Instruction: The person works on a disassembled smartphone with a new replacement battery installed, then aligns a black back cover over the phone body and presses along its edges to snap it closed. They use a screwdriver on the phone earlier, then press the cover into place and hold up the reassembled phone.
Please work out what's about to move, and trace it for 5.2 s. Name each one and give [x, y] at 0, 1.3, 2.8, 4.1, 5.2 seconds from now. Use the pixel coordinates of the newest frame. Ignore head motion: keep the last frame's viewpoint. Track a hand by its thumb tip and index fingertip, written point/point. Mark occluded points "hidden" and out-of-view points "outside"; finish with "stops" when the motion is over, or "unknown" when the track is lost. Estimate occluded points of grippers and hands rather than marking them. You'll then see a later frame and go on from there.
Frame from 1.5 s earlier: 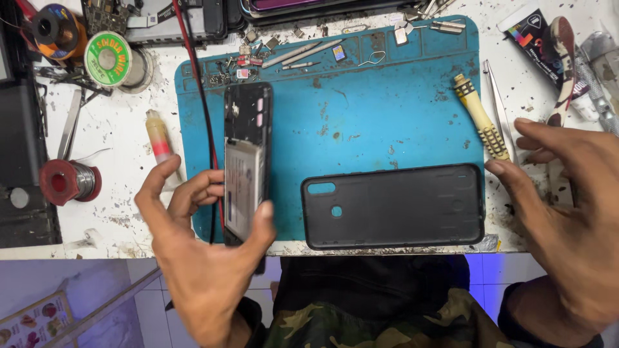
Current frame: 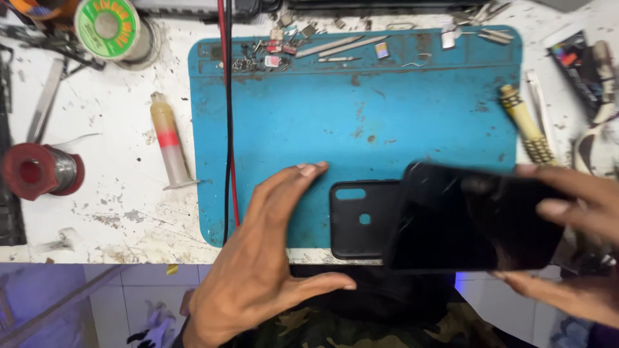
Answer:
black smartphone body: [479, 219] [424, 247] [412, 258] [498, 307] [425, 298]
black phone back cover: [385, 219] [430, 237] [393, 292] [431, 252] [387, 253]
left hand: [352, 292]/[309, 170] [336, 252]/[328, 212] [356, 279]/[362, 260] outside/[505, 339] [429, 330]/[374, 277]
right hand: [499, 265]/[545, 191] [468, 298]/[464, 252] [452, 285]/[454, 242] outside [488, 254]/[512, 262]

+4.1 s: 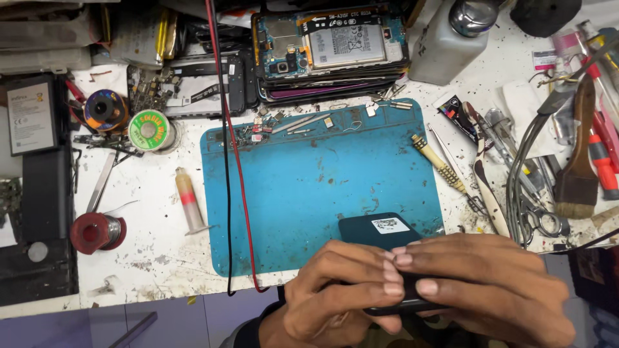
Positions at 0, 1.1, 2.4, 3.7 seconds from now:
black smartphone body: [395, 266] [364, 274] [377, 272] [373, 209]
black phone back cover: [392, 259] [364, 274] [377, 272] [373, 209]
left hand: [417, 320]/[400, 284] [353, 281]/[314, 249] [405, 337]/[385, 312] [408, 313]/[371, 263]
right hand: [417, 312]/[410, 270] [419, 249]/[426, 249] [422, 331]/[427, 301] [406, 264]/[422, 186]

